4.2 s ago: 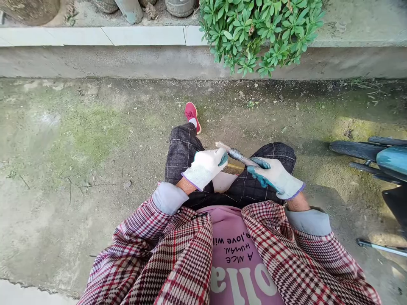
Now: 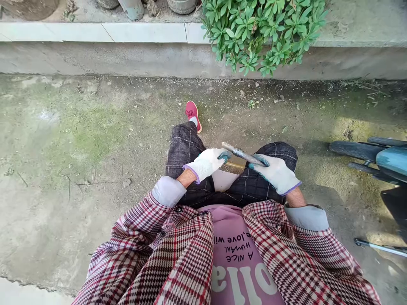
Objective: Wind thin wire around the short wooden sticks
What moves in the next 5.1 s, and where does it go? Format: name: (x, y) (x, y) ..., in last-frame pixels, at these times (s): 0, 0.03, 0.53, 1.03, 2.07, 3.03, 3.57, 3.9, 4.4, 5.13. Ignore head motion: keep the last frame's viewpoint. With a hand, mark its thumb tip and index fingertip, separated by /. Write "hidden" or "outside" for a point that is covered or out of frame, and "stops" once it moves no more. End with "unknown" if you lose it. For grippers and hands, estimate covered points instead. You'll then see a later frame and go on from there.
short wooden stick with wire coil: (243, 155) (243, 153) (245, 157) (244, 161) (242, 166) (258, 140) (242, 152) (254, 142) (252, 144) (246, 149)
thin silver wire: hidden hidden (237, 164) hidden hidden (235, 151) (237, 150) (244, 149) (245, 158) (239, 157)
left hand: (223, 159)/(227, 157) (223, 159)/(228, 157) (224, 168)/(228, 168) (222, 161)/(225, 163) (224, 166)/(227, 164) (221, 161)/(225, 154) (237, 163)/(243, 146) (239, 161)/(244, 160) (240, 170)/(242, 174) (234, 166)/(236, 167)
right hand: (252, 165)/(251, 162) (252, 165)/(251, 161) (254, 172)/(254, 173) unknown

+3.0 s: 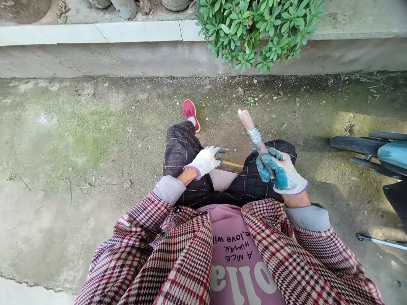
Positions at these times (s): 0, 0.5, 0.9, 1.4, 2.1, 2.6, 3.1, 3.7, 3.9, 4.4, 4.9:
short wooden stick with wire coil: (256, 139) (239, 151) (252, 140) (250, 142) (244, 148) (263, 136) (252, 150) (240, 164) (242, 159) (245, 146) (240, 166)
thin silver wire: (234, 150) (235, 149) (242, 148) (243, 157) (238, 156) (246, 152) (237, 159) (229, 168) (226, 171) (238, 155) (234, 158)
left hand: (220, 160)/(224, 153) (235, 162)/(241, 145) (237, 161)/(242, 159) (238, 169)/(240, 173) (233, 165)/(235, 166) (232, 165)/(230, 167) (227, 163)/(228, 165) (227, 165)/(229, 164) (225, 162)/(227, 162) (229, 167)/(230, 168) (225, 163)/(227, 164)
right hand: (260, 155)/(259, 156) (249, 164)/(252, 168) (258, 158)/(257, 159) (256, 160)/(257, 163) (252, 163)/(256, 164) (269, 157)/(261, 157) unknown

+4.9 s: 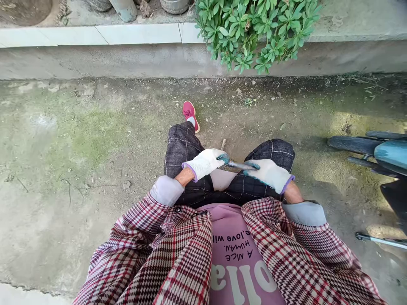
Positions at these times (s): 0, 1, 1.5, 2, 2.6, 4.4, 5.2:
short wooden stick with wire coil: (239, 165) (243, 154) (245, 147) (240, 163) (240, 156) (239, 166) (241, 160)
thin silver wire: (233, 158) (226, 165) (239, 155) hidden hidden hidden hidden
left hand: (224, 162)/(226, 163) (219, 155)/(222, 156) (227, 165)/(228, 167) (223, 162)/(224, 165) (227, 162)/(229, 163) (224, 165)/(226, 166) (219, 152)/(221, 153)

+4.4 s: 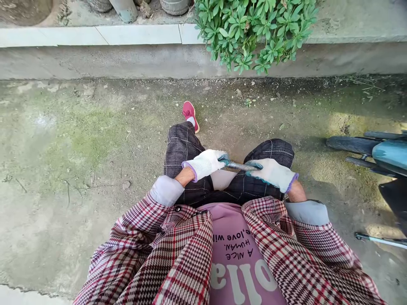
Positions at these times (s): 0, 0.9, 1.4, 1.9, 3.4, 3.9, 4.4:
short wooden stick with wire coil: (238, 166) (240, 160) (242, 156) (241, 159) (228, 183) (253, 137) (238, 165)
thin silver wire: hidden hidden hidden hidden (225, 172) (241, 149) hidden
left hand: (224, 164)/(225, 165) (218, 152)/(221, 152) (225, 162)/(226, 165) (222, 161)/(223, 163) (223, 161)/(223, 164) (226, 163)/(231, 164) (223, 161)/(223, 163)

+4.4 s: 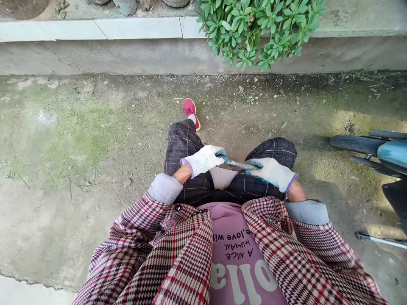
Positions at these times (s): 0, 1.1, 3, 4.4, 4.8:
short wooden stick with wire coil: (239, 164) (242, 163) (245, 143) (240, 163) (243, 150)
left hand: (223, 159)/(224, 162) (224, 163)/(226, 164) (226, 160)/(232, 162) (223, 161)/(223, 164) (223, 159)/(227, 161)
right hand: (247, 173)/(246, 170) (253, 171)/(251, 169) (253, 157)/(255, 159) (247, 171)/(247, 170) (248, 166)/(252, 167)

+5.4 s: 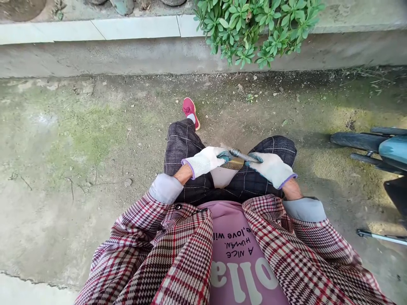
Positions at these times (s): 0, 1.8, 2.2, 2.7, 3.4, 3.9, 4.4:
short wooden stick with wire coil: (240, 155) (242, 144) (238, 156) (231, 169) (241, 145) (245, 139) (263, 124)
thin silver wire: hidden (236, 152) hidden hidden (235, 152) (234, 149) (247, 145)
left hand: (224, 161)/(227, 161) (225, 159)/(229, 160) (226, 159)/(225, 157) (224, 163)/(225, 163) (230, 165)/(225, 167) (224, 158)/(222, 159) (234, 159)/(229, 161)
right hand: (249, 161)/(250, 161) (248, 159)/(251, 158) (248, 168)/(250, 169) (247, 178)/(244, 176) (250, 160)/(250, 162) (246, 150)/(247, 154) (247, 150)/(242, 145)

